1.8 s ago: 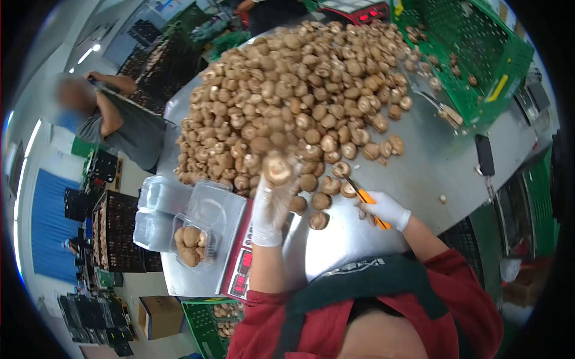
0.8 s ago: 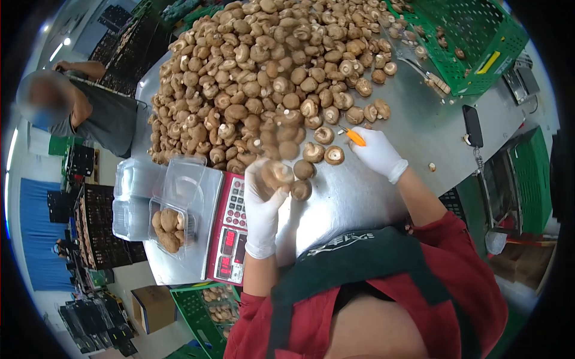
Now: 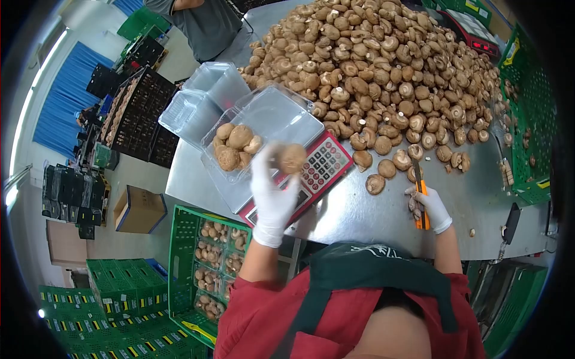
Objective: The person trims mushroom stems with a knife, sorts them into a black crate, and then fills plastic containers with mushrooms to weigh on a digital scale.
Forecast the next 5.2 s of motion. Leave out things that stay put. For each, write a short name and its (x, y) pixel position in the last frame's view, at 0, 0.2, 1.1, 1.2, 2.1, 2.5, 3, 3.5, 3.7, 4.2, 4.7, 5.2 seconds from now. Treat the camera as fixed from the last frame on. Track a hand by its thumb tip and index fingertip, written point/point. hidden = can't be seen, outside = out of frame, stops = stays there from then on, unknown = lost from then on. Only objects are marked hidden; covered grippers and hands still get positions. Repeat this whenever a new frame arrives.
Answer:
orange utility knife: (420, 189) (421, 189) (421, 189) (422, 188) (497, 203) (435, 168) (433, 174) (437, 175) (436, 175) (442, 173) (453, 163) (415, 187)
large shiitake mushroom: (291, 159) (271, 158) (250, 139) stops
small shiitake mushroom: hidden hidden hidden hidden hidden hidden hidden hidden hidden (391, 141) (384, 150) (366, 171)
brown shiitake mushroom: (386, 169) (386, 169) (386, 169) (386, 169) (386, 169) (386, 169) (405, 176) (402, 162) (421, 176) (459, 211) (459, 211) hidden
left hand: (297, 171)/(281, 146) (279, 168)/(255, 143) (193, 161)/(179, 149) (188, 170)/(177, 158) (389, 194)/(387, 160) (393, 188)/(393, 159) (401, 185)/(405, 170) (389, 164)/(395, 165) (402, 185)/(403, 163) (394, 142)/(388, 128) (375, 149)/(385, 143) (369, 182)/(363, 162)
right hand: (414, 194)/(408, 194) (414, 194)/(408, 194) (415, 192)/(409, 192) (415, 192)/(409, 192) (489, 201)/(487, 189) (430, 172)/(425, 159) (428, 177)/(422, 167) (431, 179)/(425, 169) (431, 179)/(426, 169) (435, 177)/(429, 168) (445, 164)/(438, 152) (405, 190)/(397, 183)

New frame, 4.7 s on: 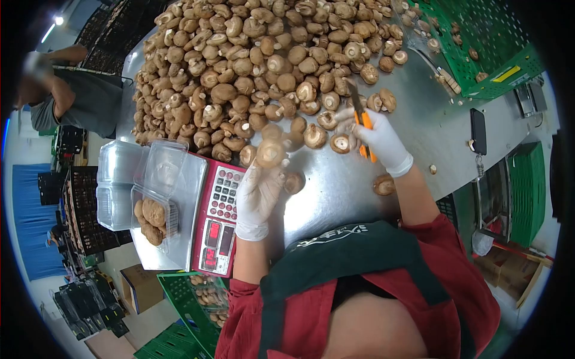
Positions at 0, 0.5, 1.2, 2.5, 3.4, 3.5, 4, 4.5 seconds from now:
orange utility knife: (363, 120) (328, 171) (336, 170) (228, 92) (222, 128) (189, 148) (131, 199) (150, 164)
small shiitake mushroom: (270, 153) (258, 191) (136, 223) (139, 210) (148, 219) (147, 219) stops
brown shiitake mushroom: hidden hidden hidden hidden (195, 144) (168, 168) (134, 218) (136, 216)
left hand: (252, 166)/(268, 144) (262, 205)/(249, 184) (138, 225)/(128, 222) (140, 220)/(130, 212) (146, 224)/(141, 226) (145, 225)/(139, 227) (137, 228)/(135, 226) (128, 243)/(119, 237)
right hand: (352, 128)/(338, 118) (317, 180)/(306, 176) (330, 174)/(321, 173) (226, 103)/(228, 87) (205, 148)/(207, 133) (179, 174)/(178, 156) (135, 209)/(127, 201) (145, 180)/(141, 169)

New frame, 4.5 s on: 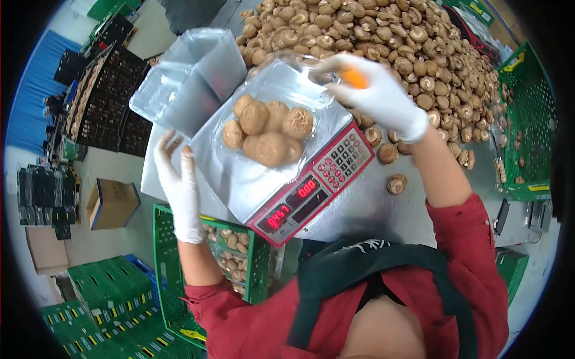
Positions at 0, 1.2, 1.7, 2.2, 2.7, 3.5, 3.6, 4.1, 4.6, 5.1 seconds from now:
orange utility knife: (352, 77) (366, 136) (353, 118) (371, 137) (400, 143) (356, 151) (329, 176) (350, 173) (438, 168) (478, 221)
clear plastic clamshell container: (274, 118) (284, 125) (277, 121) (291, 134) (276, 127) (286, 172) (257, 204) (207, 316) hidden hidden
left hand: (188, 147)/(172, 132) (237, 155)/(243, 130) (238, 159)/(223, 131) (269, 182)/(232, 150) (173, 202)/(167, 183) (257, 212)/(237, 182) (217, 251)/(211, 215) (205, 332)/(207, 330) (168, 236)/(152, 228) (175, 98)/(168, 98)
right hand: (328, 86)/(320, 71) (351, 118)/(344, 140) (332, 118)/(330, 131) (353, 142)/(353, 154) (384, 130)/(373, 145) (332, 139)/(320, 124) (301, 182)/(292, 149) (328, 169)/(315, 155) (430, 156)/(415, 145) (478, 211)/(471, 201)

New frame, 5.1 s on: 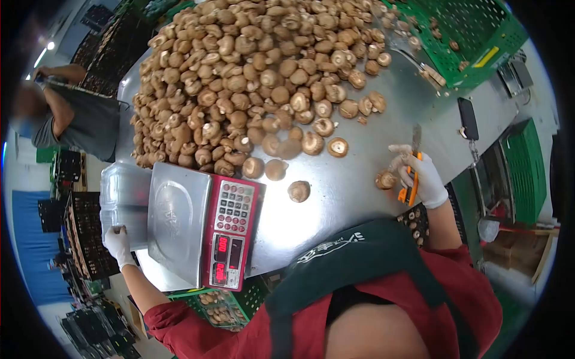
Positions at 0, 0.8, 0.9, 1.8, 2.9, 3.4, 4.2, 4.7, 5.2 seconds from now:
orange utility knife: (414, 166) (298, 120) (286, 122) (329, 145) (359, 119) (377, 120) (353, 137) (391, 133) (419, 133)
clear plastic clamshell container: (123, 211) (163, 221) (167, 220) (171, 227) stops
dark shiitake mushroom: (299, 191) (299, 191) (299, 191) (299, 191) (299, 191) (299, 191) (299, 191) (298, 201) (296, 210)
small shiitake mushroom: hidden hidden hidden hidden hidden (235, 193) (182, 264) stops
brown shiitake mushroom: hidden hidden hidden hidden (338, 114) (362, 94) (327, 138) (292, 169) (299, 190)
left hand: (122, 228)/(119, 230) (181, 246)/(177, 243) (181, 245)/(169, 238) (287, 165)/(273, 137) (288, 153)/(289, 136) (251, 197)/(236, 166) (212, 219)/(188, 204) (302, 180)/(286, 152) (306, 213)/(283, 190)
right hand: (405, 156)/(392, 150) (298, 126)/(284, 110) (289, 126)/(274, 113) (305, 139)/(307, 155) (339, 106)/(332, 114) (371, 86)/(349, 100) (331, 152)/(326, 121) (377, 135)/(366, 123) (413, 128)/(405, 116)

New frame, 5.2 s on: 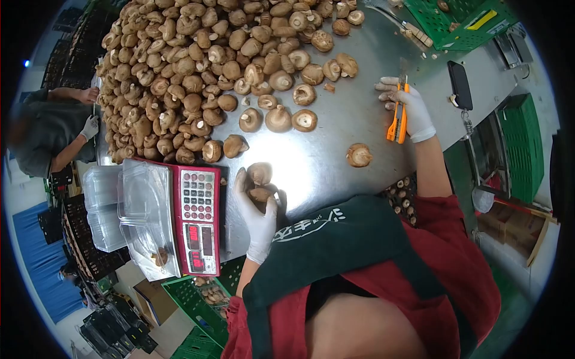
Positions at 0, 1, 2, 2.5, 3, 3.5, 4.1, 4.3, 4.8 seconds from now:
orange utility knife: (402, 101) (360, 119) (314, 151) (382, 86) (369, 70) (351, 73) (354, 70) (351, 71) (348, 70)
brown shiitake mushroom: (260, 173) (259, 164) (276, 137) (259, 165) hidden hidden hidden hidden hidden
round tan shiitake mushroom: hidden hidden hidden hidden hidden hidden (268, 102) (253, 114) (155, 200)
dark shiitake mushroom: (323, 40) (323, 40) (323, 40) (323, 40) (325, 39) (368, 133) stops
left hand: (270, 197)/(242, 174) (240, 170)/(263, 156) (291, 157)/(262, 125) (264, 173)/(245, 153) (269, 128)/(237, 112) (284, 100)/(281, 80) (271, 107)/(259, 87) (253, 122)/(245, 100) (145, 209)/(138, 204)
right hand: (394, 94)/(383, 81) (335, 131)/(324, 109) (289, 117)/(288, 144) (372, 80)/(355, 64) (358, 47)/(339, 42) (337, 60)/(319, 59) (343, 58)/(322, 58) (341, 56)/(323, 53) (334, 54)/(318, 53)

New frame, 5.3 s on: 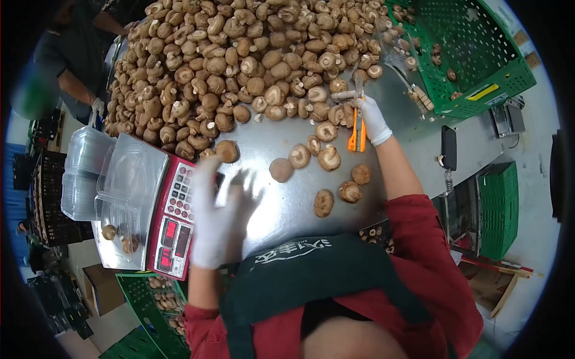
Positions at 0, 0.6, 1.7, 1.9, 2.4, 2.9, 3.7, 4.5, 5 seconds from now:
orange utility knife: (358, 115) (359, 117) (373, 115) (348, 130) (294, 173) (321, 143) (274, 182) (385, 128) (376, 125)
tan shiitake mushroom: (299, 156) (308, 156) (271, 138) (248, 139) (256, 165) (264, 173) (242, 177) (99, 221) (126, 212)
left hand: (235, 189)/(217, 159) (315, 175)/(307, 141) (259, 140)/(277, 131) (228, 142)/(255, 133) (258, 180)/(246, 150) (273, 186)/(249, 165) (241, 193)/(242, 165) (111, 222)/(88, 210) (305, 212)/(285, 159)
right hand: (351, 103)/(338, 96) (353, 103)/(335, 98) (360, 105)/(346, 102) (332, 123)/(317, 123) (295, 174)/(280, 147) (320, 150)/(315, 123) (275, 181)/(250, 156) (378, 131)/(375, 112) (368, 109)/(352, 101)

